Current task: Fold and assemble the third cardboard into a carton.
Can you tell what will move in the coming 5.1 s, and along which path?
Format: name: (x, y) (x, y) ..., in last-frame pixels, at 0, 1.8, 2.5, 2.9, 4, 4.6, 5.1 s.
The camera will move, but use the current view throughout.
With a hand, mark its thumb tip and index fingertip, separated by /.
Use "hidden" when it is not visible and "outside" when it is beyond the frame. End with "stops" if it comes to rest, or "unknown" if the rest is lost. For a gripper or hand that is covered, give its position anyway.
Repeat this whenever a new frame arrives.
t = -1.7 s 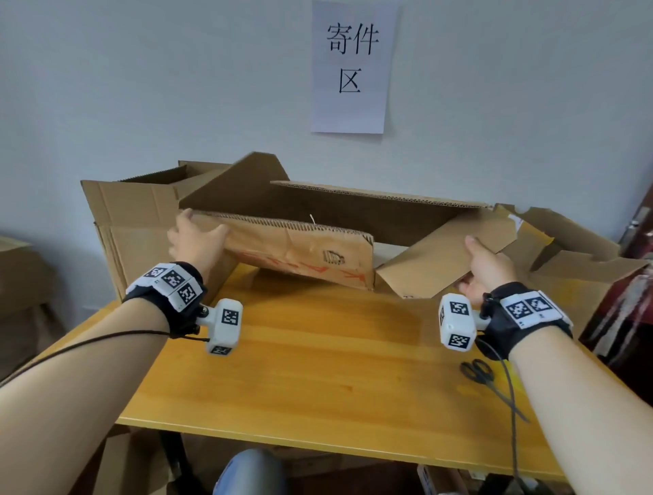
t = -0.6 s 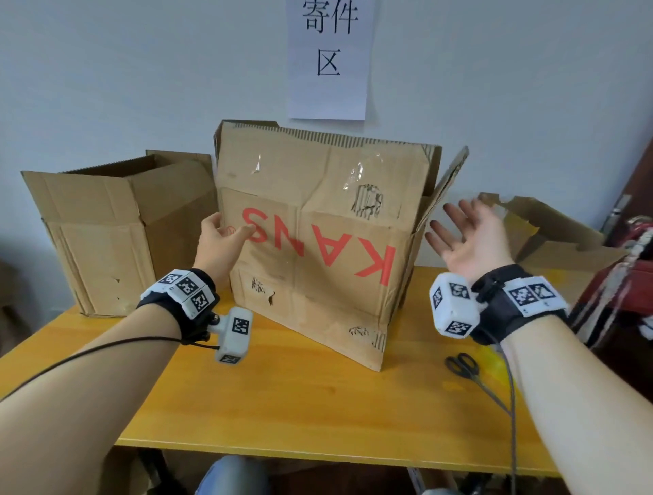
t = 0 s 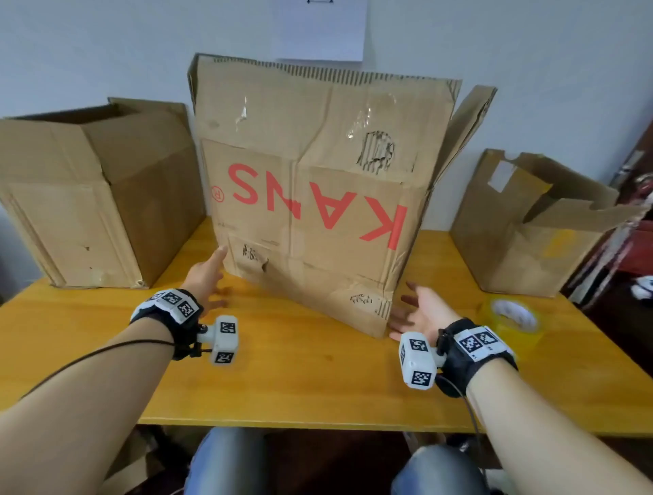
cardboard carton with red KANS lettering: (316, 199) (322, 201) (310, 197) (308, 196) (319, 198) (323, 199) (329, 191)
left hand: (228, 245)/(217, 262) (225, 248)/(209, 276) (210, 258)/(193, 287) (206, 261)/(186, 288) (220, 172)/(182, 177) (303, 92)/(300, 51) (316, 29)/(290, 77)
right hand: (403, 282)/(398, 296) (382, 294)/(378, 302) (407, 280)/(386, 303) (403, 277)/(392, 290) (467, 153)/(461, 140) (486, 76)/(486, 61) (501, 70)/(471, 81)

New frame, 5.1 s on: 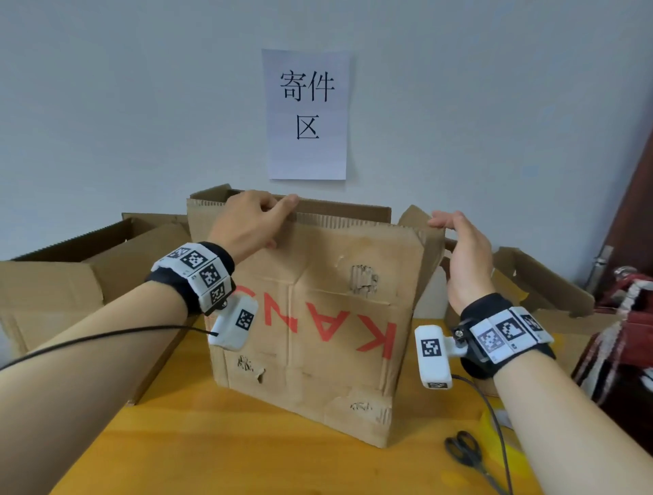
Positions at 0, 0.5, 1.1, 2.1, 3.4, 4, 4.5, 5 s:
cardboard carton with red KANS lettering: (311, 316) (308, 324) (305, 325) (287, 326) (288, 333) (314, 323) (306, 329) (307, 326)
left hand: (294, 193)/(274, 224) (269, 190)/(271, 213) (338, 273)/(301, 240) (234, 260)/(227, 233) (183, 228)/(138, 214) (199, 243)/(210, 261) (222, 270)/(186, 236) (266, 234)/(252, 196)
right hand: (454, 217)/(430, 227) (424, 225)/(434, 205) (419, 221)/(415, 231) (342, 268)/(337, 259) (383, 300)/(389, 314) (417, 267)/(418, 289) (399, 276)/(405, 259) (399, 280)/(396, 270)

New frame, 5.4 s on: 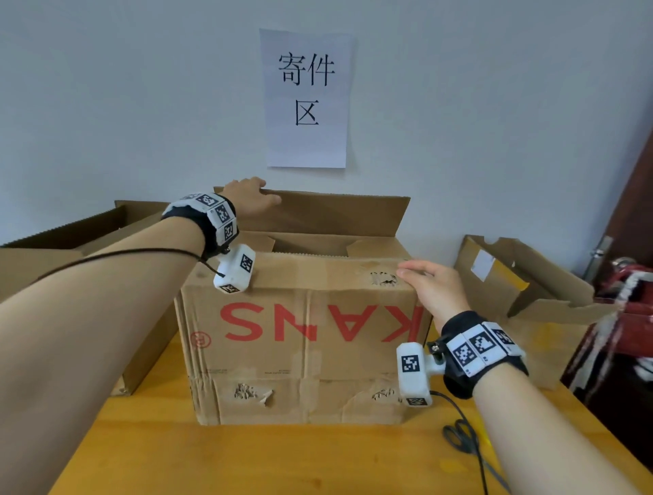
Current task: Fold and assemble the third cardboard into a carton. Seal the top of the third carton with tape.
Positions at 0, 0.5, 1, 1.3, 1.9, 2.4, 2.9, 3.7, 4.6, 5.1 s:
cardboard carton with red KANS lettering: (306, 316) (305, 328) (309, 333) (311, 335) (313, 337) (311, 335) (318, 337) (308, 319) stops
roll of yellowish packing tape: hidden hidden hidden (502, 431) (500, 436) (484, 404) (436, 237) (312, 229) stops
left hand: (277, 196)/(261, 182) (325, 247)/(299, 254) (329, 255)/(298, 254) (335, 259)/(304, 261) (333, 244)/(302, 253) (326, 238)/(301, 254) (318, 224)/(305, 256) (299, 224)/(292, 233) (307, 227)/(309, 238) (309, 226)/(307, 243)
right hand: (399, 270)/(396, 264) (399, 269)/(397, 264) (460, 330)/(450, 330) (487, 403)/(495, 411) (493, 424)/(487, 426) (485, 413)/(481, 411) (470, 255)/(455, 238) (316, 223)/(318, 224) (318, 224)/(312, 225) (319, 235)/(310, 225)

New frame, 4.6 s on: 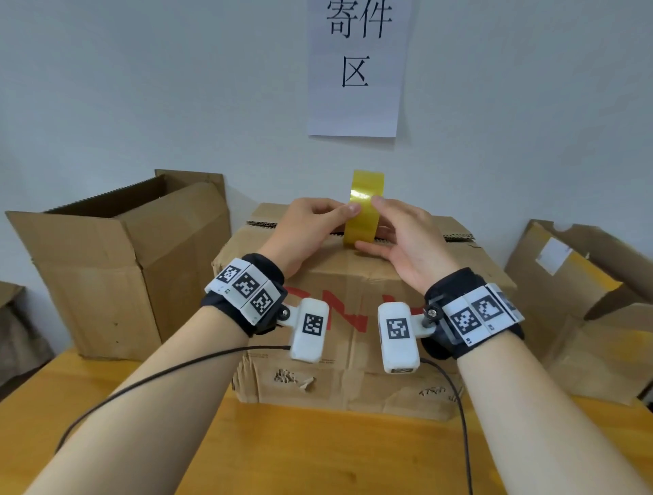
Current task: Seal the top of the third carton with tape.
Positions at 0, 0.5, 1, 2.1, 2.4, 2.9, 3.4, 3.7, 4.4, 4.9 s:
roll of yellowish packing tape: (364, 208) (365, 208) (356, 209) (358, 209) (367, 207) (357, 215) (358, 190) (351, 207) stops
left hand: (357, 203)/(358, 216) (360, 202)/(355, 222) (347, 172)/(345, 211) (364, 190)/(341, 194) (347, 169)/(341, 197) (372, 219)/(342, 208) (369, 235)/(335, 212) (346, 187)/(320, 168) (349, 198)/(334, 164) (346, 186)/(334, 166)
right hand: (371, 200)/(363, 202) (370, 214)/(361, 201) (374, 205)/(368, 206) (376, 202)/(371, 205) (385, 190)/(386, 197) (376, 192)/(403, 185) (388, 194)/(386, 205) (372, 196)/(362, 210) (377, 208)/(368, 215) (381, 211)/(372, 215)

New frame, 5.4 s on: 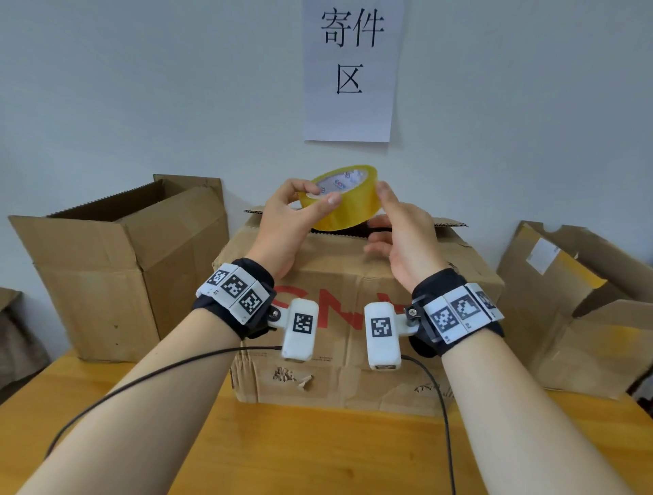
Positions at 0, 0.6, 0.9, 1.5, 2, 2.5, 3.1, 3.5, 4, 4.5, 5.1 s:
roll of yellowish packing tape: (341, 197) (345, 208) stops
left hand: (342, 198)/(320, 196) (350, 204)/(332, 169) (350, 207)/(334, 169) (353, 200)/(336, 170) (351, 196)/(336, 169) (351, 196)/(335, 169) (353, 198)/(337, 168) (352, 195)/(337, 168) (355, 200)/(338, 169) (355, 197)/(338, 169) (354, 193)/(335, 171)
right hand: (380, 184)/(375, 210) (367, 217)/(349, 212) (380, 217)/(361, 217) (382, 230)/(360, 219) (379, 219)/(363, 213) (379, 217)/(361, 213) (377, 235)/(358, 212) (380, 216)/(361, 210) (377, 231)/(360, 212) (376, 221)/(362, 209) (367, 206)/(356, 206)

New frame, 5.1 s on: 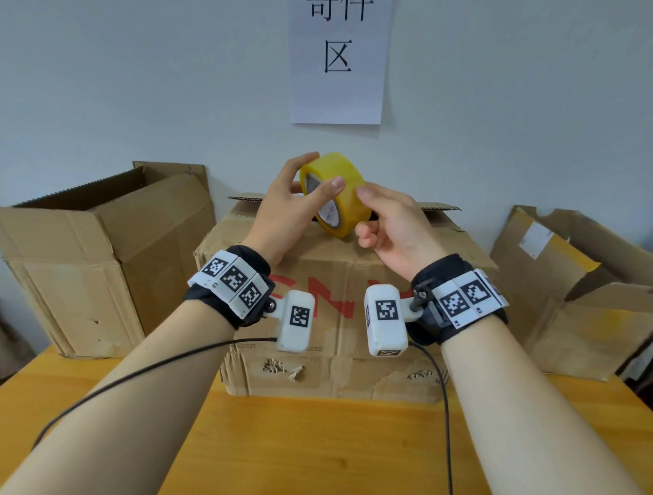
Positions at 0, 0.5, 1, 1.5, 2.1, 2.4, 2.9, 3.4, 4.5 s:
roll of yellowish packing tape: (335, 194) (336, 196) (330, 178) (354, 157) (357, 169) (358, 178) (364, 187) (366, 195) (371, 176)
left hand: (342, 176)/(322, 152) (338, 168)/(321, 158) (297, 146)/(305, 149) (338, 128)/(338, 108) (335, 142)/(332, 149) (336, 148)/(332, 154) (340, 155)/(337, 163) (348, 163)/(341, 159) (329, 127)/(333, 139)
right hand: (356, 190)/(345, 189) (355, 195)/(343, 182) (330, 197)/(330, 183) (350, 157)/(349, 147) (350, 175)/(350, 176) (351, 180)/(350, 180) (359, 182)/(361, 186) (359, 174)/(365, 195) (363, 173)/(392, 184)

